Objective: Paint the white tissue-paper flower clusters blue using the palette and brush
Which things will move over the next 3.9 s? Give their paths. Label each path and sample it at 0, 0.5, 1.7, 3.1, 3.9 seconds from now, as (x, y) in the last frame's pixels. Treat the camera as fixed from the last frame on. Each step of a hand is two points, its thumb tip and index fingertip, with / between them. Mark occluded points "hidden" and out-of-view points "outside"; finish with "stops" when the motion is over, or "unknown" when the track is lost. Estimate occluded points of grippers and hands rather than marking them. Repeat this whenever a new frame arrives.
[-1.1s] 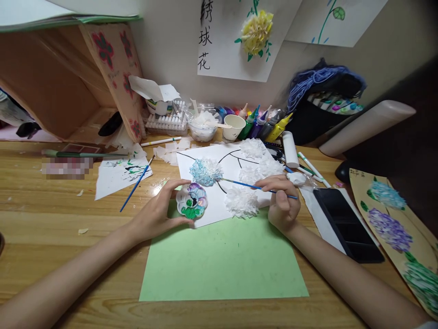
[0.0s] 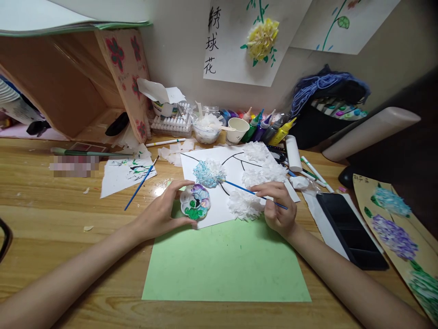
thin blue paintbrush: (253, 194) (253, 197) (246, 207) (244, 192) (244, 191)
right hand: (265, 199)/(256, 196) (264, 203)/(256, 200) (263, 215)/(248, 214) (268, 184)/(253, 190) (266, 185)/(251, 191)

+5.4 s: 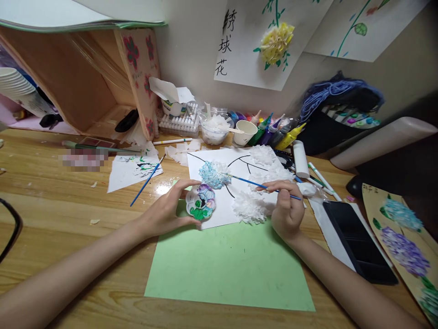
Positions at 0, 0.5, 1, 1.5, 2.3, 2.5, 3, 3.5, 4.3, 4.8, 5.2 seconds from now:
flower-shaped paint palette: (201, 202) (201, 203) (200, 202) (201, 203) (201, 203) (201, 203) (200, 203) (200, 202) (194, 196) stops
thin blue paintbrush: (264, 186) (262, 188) (260, 189) (261, 188) (261, 186) (260, 188) (262, 186) (259, 187) (240, 182) (231, 186) (234, 184)
left hand: (200, 225)/(199, 183) (199, 226)/(199, 184) (199, 226)/(199, 184) (199, 225)/(198, 184) (200, 225)/(199, 183) (200, 225)/(199, 184) (200, 226)/(199, 184) (199, 223)/(199, 183) (199, 217)/(192, 176) (199, 218)/(192, 178) (198, 218)/(194, 181)
right hand: (282, 189)/(266, 192) (278, 190)/(263, 192) (276, 190)/(263, 192) (278, 188)/(264, 191) (279, 188)/(264, 191) (277, 188)/(262, 191) (278, 189)/(263, 192) (278, 191)/(262, 193) (263, 181)/(240, 188) (249, 187)/(232, 192) (257, 176)/(236, 188)

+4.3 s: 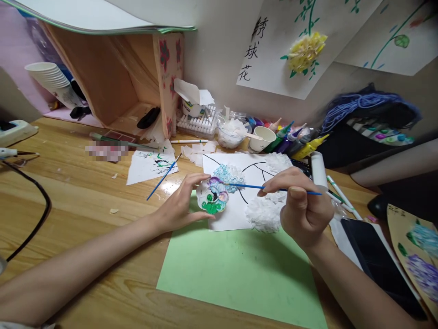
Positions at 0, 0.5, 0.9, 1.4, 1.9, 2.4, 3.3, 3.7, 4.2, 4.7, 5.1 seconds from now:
flower-shaped paint palette: (212, 196) (212, 197) (213, 198) (214, 200) (215, 203) (215, 203) (194, 178) (181, 190) (179, 184) stops
thin blue paintbrush: (268, 188) (260, 191) (262, 189) (266, 174) (282, 166) (271, 171) (302, 152) (235, 174) (155, 177) (146, 187) (146, 187)
left hand: (213, 218)/(211, 177) (213, 219)/(212, 178) (212, 219)/(213, 182) (213, 221)/(214, 184) (214, 225)/(214, 183) (213, 226)/(215, 184) (200, 195)/(188, 164) (188, 203)/(181, 176) (105, 149)/(102, 143) (121, 160)/(122, 152) (224, 163)/(233, 159)
right hand: (293, 189)/(264, 194) (277, 194)/(255, 197) (286, 184)/(260, 194) (298, 156)/(271, 171) (309, 145)/(284, 162) (284, 161)/(268, 171) (336, 160)/(303, 160) (262, 196)/(246, 192) (149, 195)/(149, 196) (160, 193)/(152, 189) (322, 121)/(322, 117)

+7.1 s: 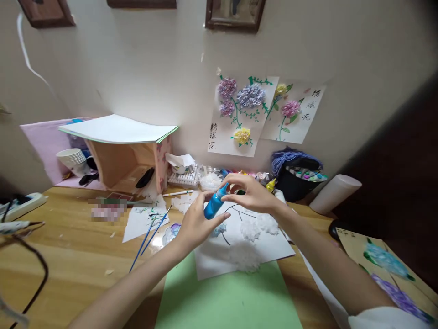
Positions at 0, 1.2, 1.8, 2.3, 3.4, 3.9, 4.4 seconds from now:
blue paint squeeze bottle: (215, 203) (197, 221) (194, 220) stops
left hand: (227, 213)/(216, 197) (208, 225)/(204, 228) (211, 226)/(204, 229) (212, 225)/(203, 229) (211, 226)/(205, 229) (210, 225)/(204, 228) (208, 222)/(205, 221)
right hand: (219, 198)/(220, 194) (193, 224)/(197, 216) (192, 225)/(192, 217) (191, 221)/(192, 210) (192, 230)/(194, 213) (191, 229)/(200, 215) (189, 226)/(196, 215)

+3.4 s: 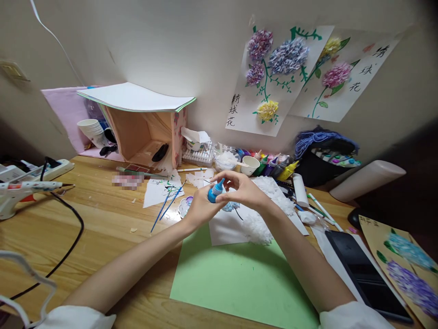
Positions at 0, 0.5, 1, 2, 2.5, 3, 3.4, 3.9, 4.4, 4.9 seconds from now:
blue paint squeeze bottle: (216, 191) (215, 190) (214, 190) (212, 180) (207, 183) (197, 184) stops
left hand: (230, 198)/(223, 201) (229, 197)/(222, 200) (227, 194)/(224, 194) (196, 173)/(179, 151) (205, 197)/(207, 190) (204, 191)/(200, 187) stops
right hand: (213, 199)/(214, 185) (212, 198)/(220, 187) (211, 195)/(216, 187) (213, 191)/(216, 188) (199, 184)/(211, 184) (191, 186)/(202, 182) (193, 187)/(203, 184) stops

